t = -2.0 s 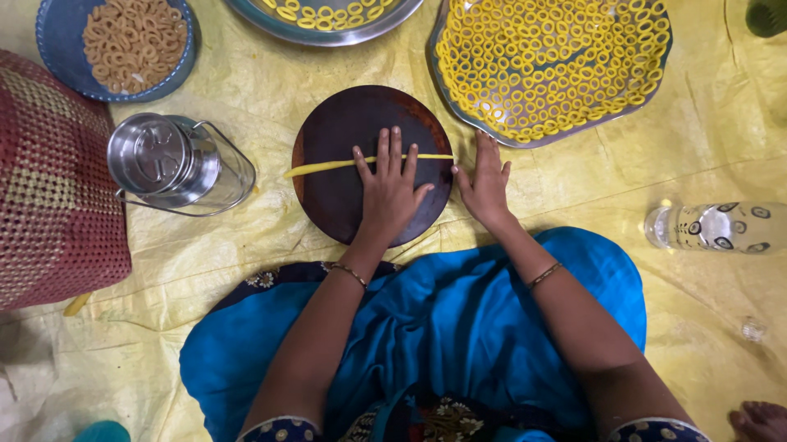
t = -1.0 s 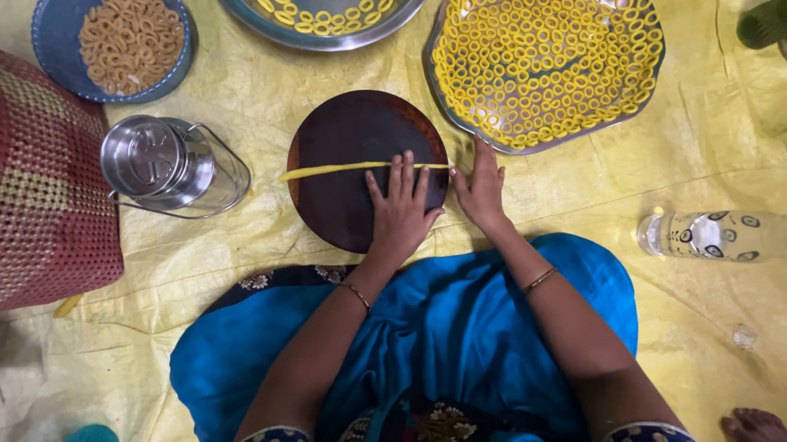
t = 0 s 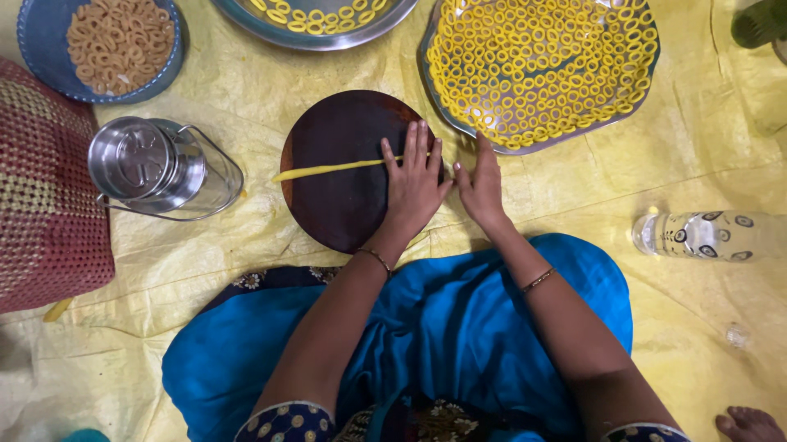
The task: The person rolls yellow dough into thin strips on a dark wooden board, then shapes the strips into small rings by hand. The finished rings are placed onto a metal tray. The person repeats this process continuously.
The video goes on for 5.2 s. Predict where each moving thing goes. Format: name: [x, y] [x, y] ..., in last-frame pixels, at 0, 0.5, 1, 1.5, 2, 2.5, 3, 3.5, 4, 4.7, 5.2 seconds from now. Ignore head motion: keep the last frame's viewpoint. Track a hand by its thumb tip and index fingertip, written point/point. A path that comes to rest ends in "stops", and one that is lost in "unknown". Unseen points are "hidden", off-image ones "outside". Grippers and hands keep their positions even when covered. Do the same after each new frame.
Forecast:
long yellow dough strip: [357, 165] [358, 162] [356, 164] [359, 163] [351, 170] [343, 174] [338, 174] stops
small yellow dough ring: hidden hidden hidden hidden hidden [410, 164] [412, 163] [409, 173] [413, 180] [430, 173] [417, 178]
left hand: [452, 185]/[436, 141] [403, 210]/[388, 174] [403, 175]/[400, 154] [407, 171]/[404, 162] [405, 160]/[401, 160] [404, 162]/[404, 160] [402, 159]/[409, 162] [402, 163]/[409, 170] [407, 170]/[412, 177] [393, 181]/[389, 168] [414, 177]/[414, 161]
right hand: [457, 165]/[482, 132] [438, 180]/[446, 157] [440, 176]/[442, 169] [455, 157]/[456, 148] [431, 169]/[428, 157] [419, 171]/[429, 143] [426, 159]/[431, 148] [424, 161]/[422, 151] [412, 178]/[406, 165] [432, 168]/[429, 160] [425, 174]/[424, 162]

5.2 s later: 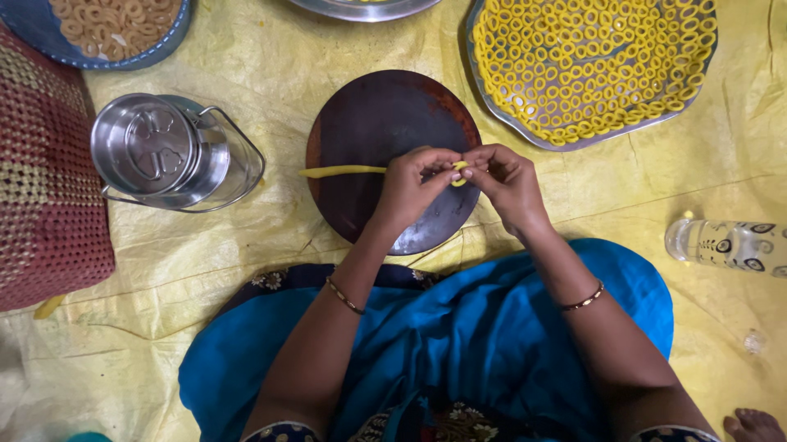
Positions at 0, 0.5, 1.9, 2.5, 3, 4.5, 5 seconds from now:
small yellow dough ring: [459, 174] [458, 174] [454, 164] [442, 138] [435, 109] outside hidden
left hand: [457, 173]/[456, 156] [453, 173]/[452, 164] [444, 168]/[452, 167] [422, 140]/[439, 139] [423, 130]/[430, 124] [393, 112]/[400, 108] [399, 130]/[407, 126]
right hand: [468, 170]/[467, 157] [469, 167]/[472, 144] [477, 172]/[471, 141] [466, 157]/[466, 137] [444, 104]/[442, 97] outside [446, 176]/[445, 166]

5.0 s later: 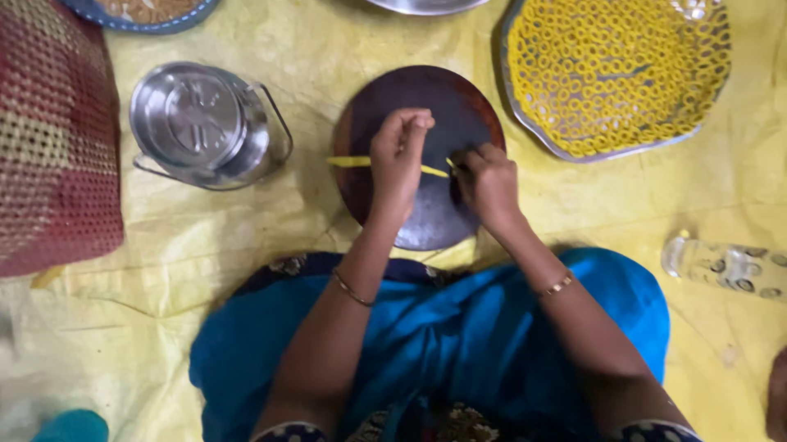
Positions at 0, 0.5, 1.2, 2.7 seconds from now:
long yellow dough strip: [384, 163] [393, 154] [384, 167] [397, 202]
tiny yellow dough scrap: [450, 162] [450, 171] [444, 184] hidden
left hand: [420, 119]/[426, 117] [368, 148]/[371, 143] [350, 135]/[359, 128] [349, 136]/[358, 129]
right hand: [457, 170]/[457, 160] [449, 173]/[454, 166] [442, 186]/[449, 176] [395, 199]/[410, 148]

